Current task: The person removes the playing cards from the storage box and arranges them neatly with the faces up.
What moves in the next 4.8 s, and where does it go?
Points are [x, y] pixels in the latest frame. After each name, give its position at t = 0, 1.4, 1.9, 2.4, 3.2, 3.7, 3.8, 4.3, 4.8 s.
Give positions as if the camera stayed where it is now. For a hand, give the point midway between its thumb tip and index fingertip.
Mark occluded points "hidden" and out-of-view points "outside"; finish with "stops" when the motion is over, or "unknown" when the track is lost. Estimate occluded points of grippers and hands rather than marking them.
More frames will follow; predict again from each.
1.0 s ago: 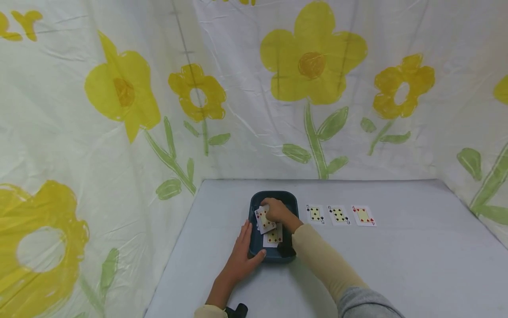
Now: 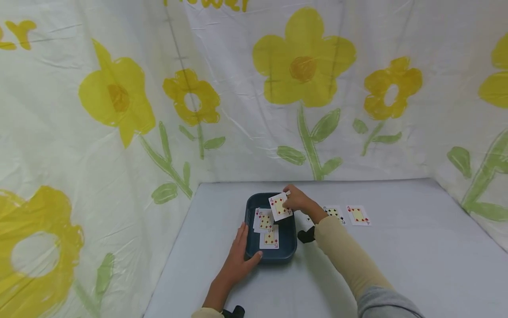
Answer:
red diamonds playing card: [280, 207] [353, 206] [371, 210] [375, 212] [383, 214] stops
right hand: [280, 198] [353, 200] [374, 203] unknown

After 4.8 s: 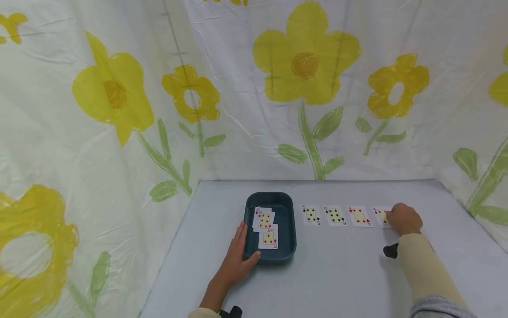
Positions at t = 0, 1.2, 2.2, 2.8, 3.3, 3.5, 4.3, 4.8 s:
right hand: [390, 217] [321, 192] [276, 195] [263, 204] [261, 211] stops

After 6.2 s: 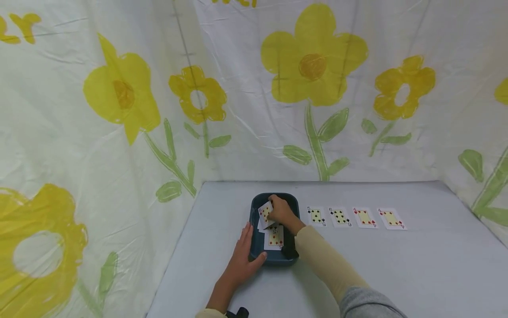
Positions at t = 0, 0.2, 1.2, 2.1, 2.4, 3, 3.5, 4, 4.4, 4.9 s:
ten of diamonds playing card: [268, 215] [268, 215] [285, 212] [315, 231] [318, 241] [321, 246] [319, 244] stops
right hand: [265, 209] [266, 209] [286, 205] [318, 227] [320, 236] [322, 240] [322, 237] [324, 238] [325, 237] [315, 218]

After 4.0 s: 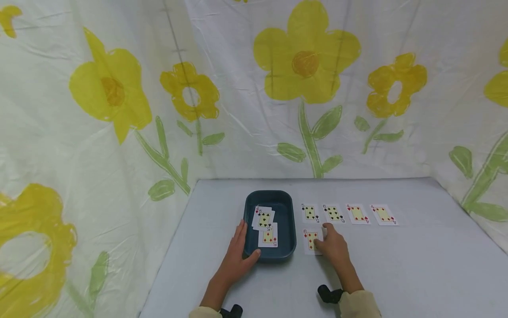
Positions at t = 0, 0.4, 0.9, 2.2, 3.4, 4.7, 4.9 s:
right hand: [318, 235] [319, 234] [309, 215] [272, 206] [263, 218] [260, 210] [261, 208]

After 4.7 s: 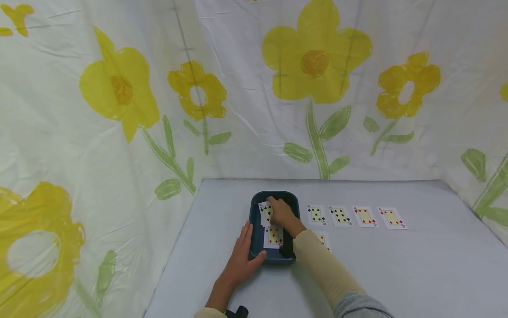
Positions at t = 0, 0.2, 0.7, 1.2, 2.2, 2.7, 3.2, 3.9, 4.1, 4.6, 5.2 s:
black spades playing card: [268, 214] [269, 214] [272, 214] [278, 211] [315, 227] [341, 239] [347, 243] stops
right hand: [265, 211] [267, 209] [270, 208] [278, 205] [316, 222] [342, 234] [348, 238] [352, 238] [349, 236] [321, 218] [282, 207]

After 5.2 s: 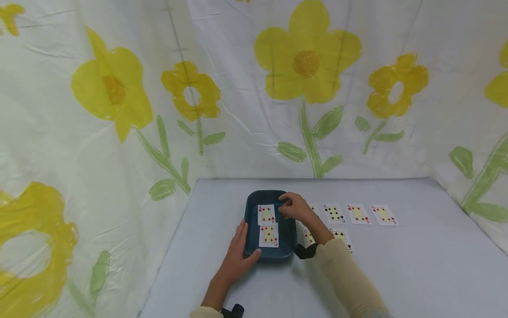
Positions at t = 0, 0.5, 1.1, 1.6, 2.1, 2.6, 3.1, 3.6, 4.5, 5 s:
red hearts playing card: [267, 215] [267, 215] [266, 215] [266, 219] [266, 216] [264, 210] [265, 211] [277, 213] [310, 222] [329, 230]
right hand: [277, 205] [264, 211] [264, 216] [265, 215] [266, 211] [266, 207] [266, 207] [278, 209] [311, 216] [331, 224]

